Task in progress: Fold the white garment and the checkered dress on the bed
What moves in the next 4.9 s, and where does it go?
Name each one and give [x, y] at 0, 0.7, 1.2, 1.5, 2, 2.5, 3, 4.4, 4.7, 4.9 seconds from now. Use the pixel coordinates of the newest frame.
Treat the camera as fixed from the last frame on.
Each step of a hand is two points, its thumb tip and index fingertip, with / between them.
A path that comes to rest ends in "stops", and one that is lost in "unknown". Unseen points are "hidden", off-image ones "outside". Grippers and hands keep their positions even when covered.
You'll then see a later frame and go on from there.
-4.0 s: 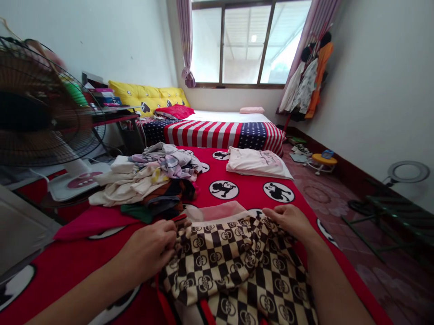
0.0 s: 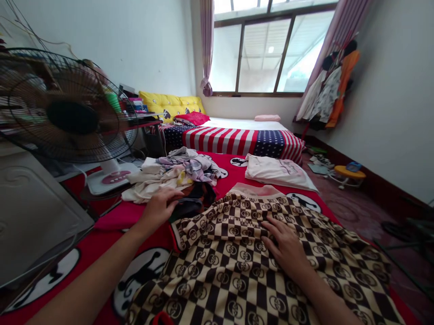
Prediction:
brown checkered dress with red panel: [248, 262] [248, 262] [248, 262] [248, 262] [250, 259] [248, 256] [239, 248] [222, 255] [229, 256] [239, 263]
left hand: [181, 202]/[184, 196] [201, 199]/[205, 189] [204, 186]/[210, 176] [205, 195]/[211, 183] [207, 236]/[204, 228] [198, 256]/[203, 236] [185, 228]/[187, 228] [186, 194]/[188, 185] [194, 212]/[192, 202] [187, 215]/[185, 207]
right hand: [265, 235]/[262, 224] [265, 235]/[262, 224] [266, 235]/[262, 224] [266, 235]/[263, 224] [265, 235]/[262, 225] [243, 193]/[240, 189] [236, 181]/[238, 182] [198, 188]/[200, 191] [196, 195]/[200, 185] [211, 222]/[207, 213]

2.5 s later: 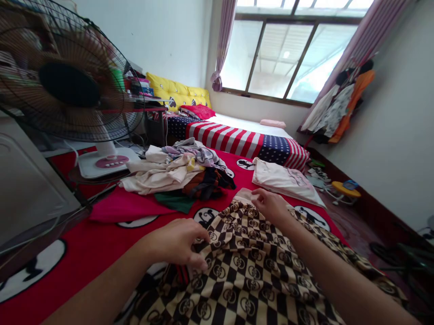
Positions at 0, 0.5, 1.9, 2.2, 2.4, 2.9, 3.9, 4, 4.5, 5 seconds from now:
brown checkered dress with red panel: [254, 271] [245, 260] [232, 271] [236, 271] [244, 277] [256, 280] [258, 260] [256, 260] [257, 262] [258, 269]
left hand: [206, 271]/[210, 246] [191, 234]/[192, 233] [198, 196]/[199, 184] [201, 216]/[198, 203] [191, 217]/[188, 207] [239, 211]/[244, 206] [248, 211]/[248, 195] [249, 205]/[247, 191] [241, 192]/[239, 194] [243, 180]/[240, 180]
right hand: [254, 200]/[251, 195] [247, 186]/[249, 187] [211, 190]/[212, 193] [206, 197]/[210, 186] [221, 231]/[218, 219] [293, 289]/[283, 285] [298, 201]/[298, 205] [304, 200]/[304, 204] [302, 204]/[305, 209] [332, 221]/[338, 226]

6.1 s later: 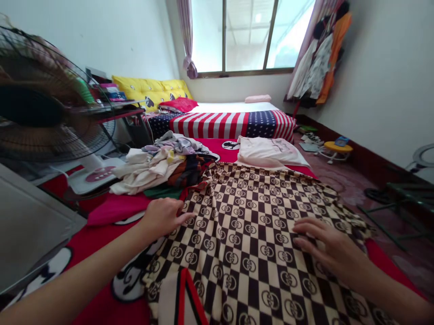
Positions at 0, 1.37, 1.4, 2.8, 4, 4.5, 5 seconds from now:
brown checkered dress with red panel: [248, 239] [275, 246] [273, 244] [266, 209] [271, 244] [279, 252] [268, 256]
left hand: [194, 213]/[179, 216] [249, 315]/[258, 300] outside/[263, 312] [259, 220]/[251, 197] [254, 219]/[251, 196] [255, 213]/[256, 202] [255, 213]/[257, 198]
right hand: [297, 236]/[293, 233] [265, 169]/[263, 166] [268, 173]/[266, 170] [231, 161]/[236, 163] [271, 195]/[269, 183] [353, 218]/[363, 232] [306, 192]/[309, 182]

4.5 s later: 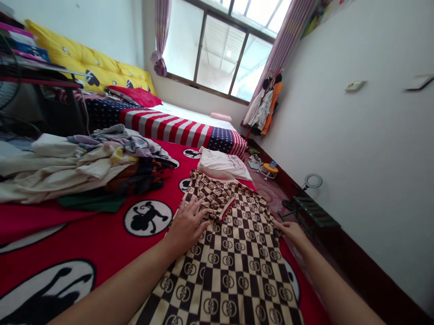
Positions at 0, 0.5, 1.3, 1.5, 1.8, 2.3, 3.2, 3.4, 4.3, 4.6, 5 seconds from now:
brown checkered dress with red panel: [224, 257] [213, 263] [217, 278] [218, 281] [211, 269] [208, 249] [210, 232] [213, 231] [209, 233] stops
left hand: [207, 221]/[210, 210] [207, 221]/[211, 207] [208, 220]/[213, 219] [210, 206]/[211, 206] [214, 218]/[214, 212] [211, 185]/[210, 184] [203, 190]/[206, 177] [203, 189]/[205, 177] [210, 200]/[214, 199] [218, 205]/[214, 194] [216, 206]/[211, 191]
right hand: [274, 221]/[279, 231] [248, 202]/[250, 193] outside outside [263, 322]/outside [228, 283]/[225, 289] [237, 188]/[238, 189] [238, 187]/[240, 186] [219, 195]/[218, 195] [228, 192]/[225, 190] [245, 193]/[244, 185]

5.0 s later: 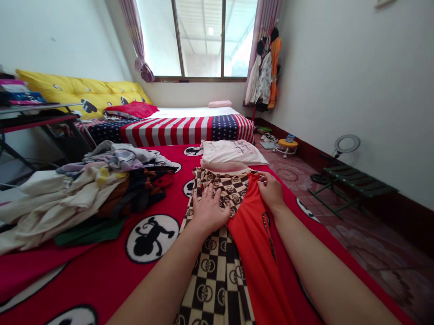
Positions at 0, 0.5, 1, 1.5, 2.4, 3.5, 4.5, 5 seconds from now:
brown checkered dress with red panel: [227, 244] [228, 245] [226, 244] [224, 278] [222, 314] [222, 295] [223, 257] [228, 270]
left hand: [229, 205]/[221, 189] [229, 205]/[221, 189] [229, 204]/[221, 189] [229, 204]/[220, 188] [248, 324]/outside outside [185, 298]/[195, 241] [195, 210]/[187, 203]
right hand: [261, 182]/[259, 172] [257, 175]/[257, 174] [256, 176]/[257, 172] [284, 265]/[283, 268] outside outside [290, 295]/[267, 264] [258, 203]/[258, 200]

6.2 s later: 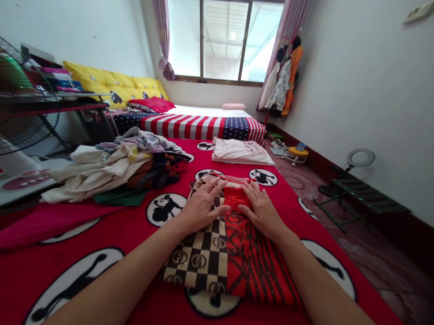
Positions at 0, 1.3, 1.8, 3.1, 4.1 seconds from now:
left hand: [226, 205]/[226, 185] [228, 218]/[223, 192] [218, 199]/[217, 190] [215, 182]/[214, 179] [208, 209]/[209, 201]

